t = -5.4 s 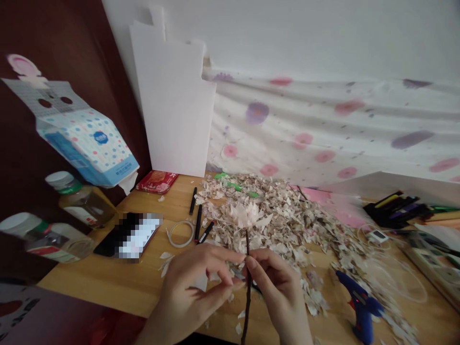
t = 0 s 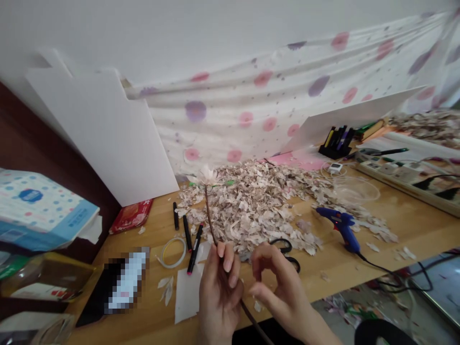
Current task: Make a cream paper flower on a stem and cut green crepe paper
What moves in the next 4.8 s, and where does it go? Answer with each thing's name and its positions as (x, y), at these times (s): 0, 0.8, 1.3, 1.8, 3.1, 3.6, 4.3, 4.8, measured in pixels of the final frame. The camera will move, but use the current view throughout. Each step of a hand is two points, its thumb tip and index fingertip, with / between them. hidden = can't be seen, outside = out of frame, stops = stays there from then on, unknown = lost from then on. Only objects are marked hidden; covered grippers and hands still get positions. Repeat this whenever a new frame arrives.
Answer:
cream paper flower on brown stem: (208, 211) (185, 223) (178, 217) (188, 217) (211, 221) (207, 232) (222, 229) (217, 232)
left hand: (218, 247)/(222, 259) (204, 263)/(211, 274) (189, 265)/(188, 290) (196, 265)/(204, 298) (209, 276)/(238, 257) (208, 261)/(245, 244) (223, 268)/(255, 250) (219, 268)/(253, 255)
right hand: (250, 278)/(253, 275) (272, 265)/(272, 282) (225, 331)/(224, 284) (241, 287)/(240, 298) (224, 275)/(222, 279) (285, 234)/(280, 253) (254, 263)/(254, 270) (293, 220)/(292, 219)

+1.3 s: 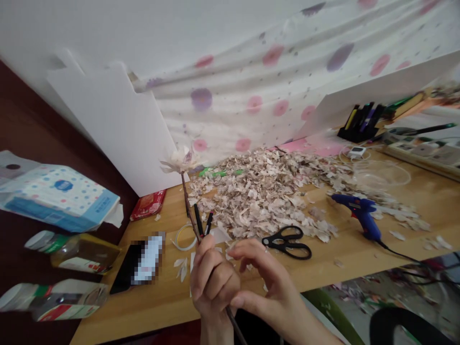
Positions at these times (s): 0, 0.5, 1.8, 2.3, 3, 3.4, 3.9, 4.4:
cream paper flower on brown stem: (187, 201) (197, 203) (220, 207) (215, 216) (230, 214) (225, 216) (237, 217) (198, 214)
left hand: (198, 244)/(198, 266) (206, 245)/(214, 275) (219, 257)/(247, 241) (217, 243)/(252, 226) (231, 250)/(264, 234) (227, 249)/(261, 239) (238, 257)/(274, 271) (208, 240)/(223, 242)
right hand: (232, 301)/(231, 261) (247, 264)/(247, 275) (232, 255)/(230, 258) (295, 218)/(289, 236) (261, 245)/(261, 252) (304, 204)/(302, 204) (245, 256)/(245, 261) (373, 178)/(374, 210)

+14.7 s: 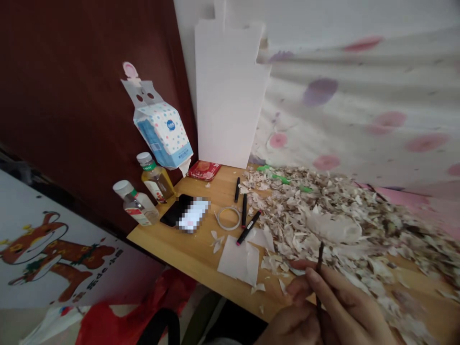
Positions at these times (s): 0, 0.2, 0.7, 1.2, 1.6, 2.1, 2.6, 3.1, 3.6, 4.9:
cream paper flower on brown stem: (320, 261) (311, 261) (284, 252) (266, 240) (302, 259) (323, 273) (328, 276) (326, 275) (336, 274) (319, 275)
small cream paper petal: (215, 235) (215, 235) (212, 232) (239, 245) (264, 275) (306, 294) (305, 294) (303, 293) (297, 285) (296, 286)
left hand: (323, 326)/(345, 340) (224, 249)/(228, 245) (209, 229)/(214, 232) (233, 247)/(239, 245) (251, 264)/(249, 254) (282, 273)/(281, 273) (284, 274)/(280, 265) (287, 281)/(280, 270) (277, 278)/(277, 270) (283, 272)/(272, 274)
right hand: (305, 270)/(289, 265) (296, 273)/(281, 272) (272, 255)/(264, 260) (243, 249)/(244, 253) (280, 268)/(281, 282) (298, 283)/(302, 302) (305, 288)/(304, 303) (302, 290)/(303, 304) (317, 284)/(308, 292) (296, 287)/(295, 296)

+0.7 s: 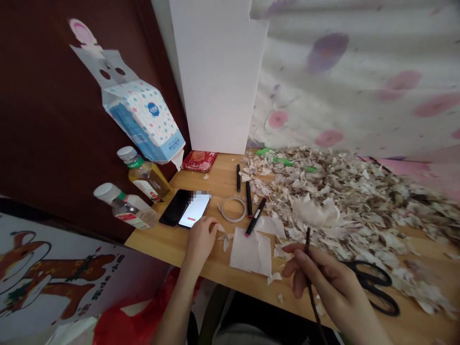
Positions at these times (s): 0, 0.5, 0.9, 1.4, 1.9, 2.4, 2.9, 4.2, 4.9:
cream paper flower on brown stem: (307, 244) (286, 234) (332, 251) (362, 266) (370, 270) (369, 270) (377, 265) (360, 270) (359, 267)
small cream paper petal: (219, 228) (260, 247) (297, 281) (353, 299) (355, 301) (352, 301) (343, 290) (343, 293) (342, 288)
left hand: (215, 224)/(221, 226) (250, 247)/(257, 244) (276, 266)/(269, 253) (312, 270)/(307, 268) (315, 273)/(306, 261) (320, 280)/(308, 266) (308, 278)/(307, 268) (314, 271)/(301, 274) (315, 266)/(300, 256)
right hand: (296, 250)/(283, 253) (263, 249)/(261, 250) (311, 266)/(310, 279) (337, 284)/(340, 301) (349, 291)/(342, 302) (346, 294)/(341, 303) (359, 282)/(343, 287) (337, 290)/(329, 294) (339, 287)/(330, 291)

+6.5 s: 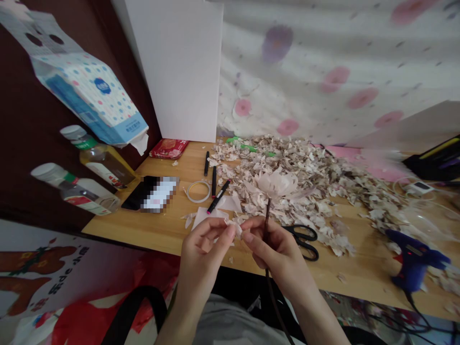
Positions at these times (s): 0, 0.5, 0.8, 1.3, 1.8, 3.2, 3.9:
cream paper flower on brown stem: (267, 214) (266, 210) (259, 205) (256, 212) (251, 217) (242, 225) (242, 223)
small cream paper petal: (236, 228) (233, 226) (234, 217) (258, 235) (260, 234) (243, 220) (246, 211)
left hand: (237, 224)/(231, 227) (232, 221)/(225, 224) (231, 212)/(228, 214) (247, 221)/(265, 226) (248, 221)/(266, 226) (236, 214)/(240, 221) (237, 204)/(242, 209)
right hand: (243, 231)/(241, 231) (260, 217)/(245, 225) (254, 215)/(244, 232) (260, 228)/(243, 243) (251, 233)/(233, 246) (239, 234)/(231, 250) (239, 236)/(234, 253)

